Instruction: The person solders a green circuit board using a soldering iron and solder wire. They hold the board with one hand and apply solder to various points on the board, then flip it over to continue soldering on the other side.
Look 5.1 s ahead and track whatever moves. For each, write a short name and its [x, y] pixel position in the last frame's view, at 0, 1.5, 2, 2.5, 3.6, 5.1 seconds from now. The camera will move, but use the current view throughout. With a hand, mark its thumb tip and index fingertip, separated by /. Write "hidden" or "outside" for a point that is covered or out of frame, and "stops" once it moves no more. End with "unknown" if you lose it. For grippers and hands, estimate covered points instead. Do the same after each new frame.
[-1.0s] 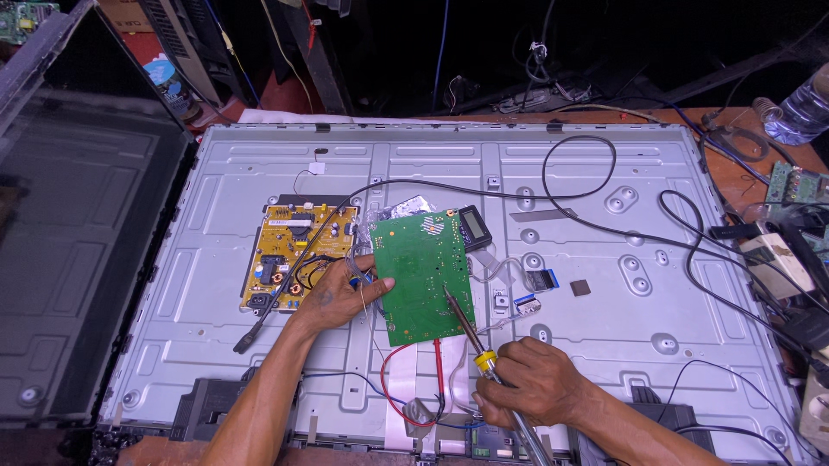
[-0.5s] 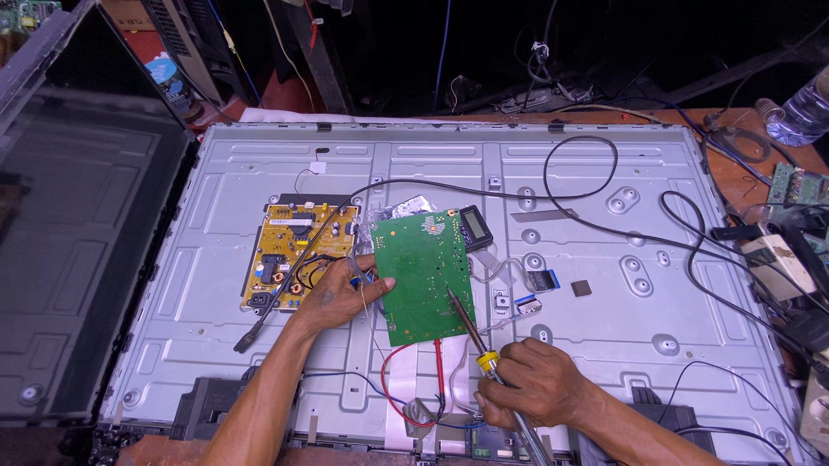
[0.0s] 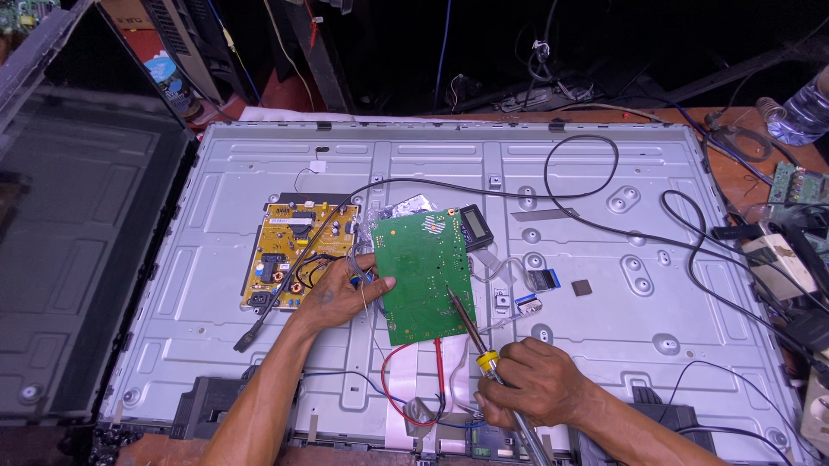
soldering iron with yellow collar: [496, 374] [566, 292] [576, 253] [515, 302] [512, 308] [572, 286]
blue and yellow solder wire spool: [361, 278] [316, 293] [430, 273] [458, 297] [456, 309] [416, 284]
left hand: [392, 279]/[402, 263] [339, 305]/[342, 285] [437, 295]/[449, 267] [466, 315]/[474, 275] [461, 325]/[471, 269] [439, 286]/[439, 282]
right hand: [480, 392]/[487, 385] [540, 279]/[543, 254] [556, 245]/[548, 223] [488, 301]/[484, 292] [487, 304]/[482, 299] [550, 286]/[541, 278]

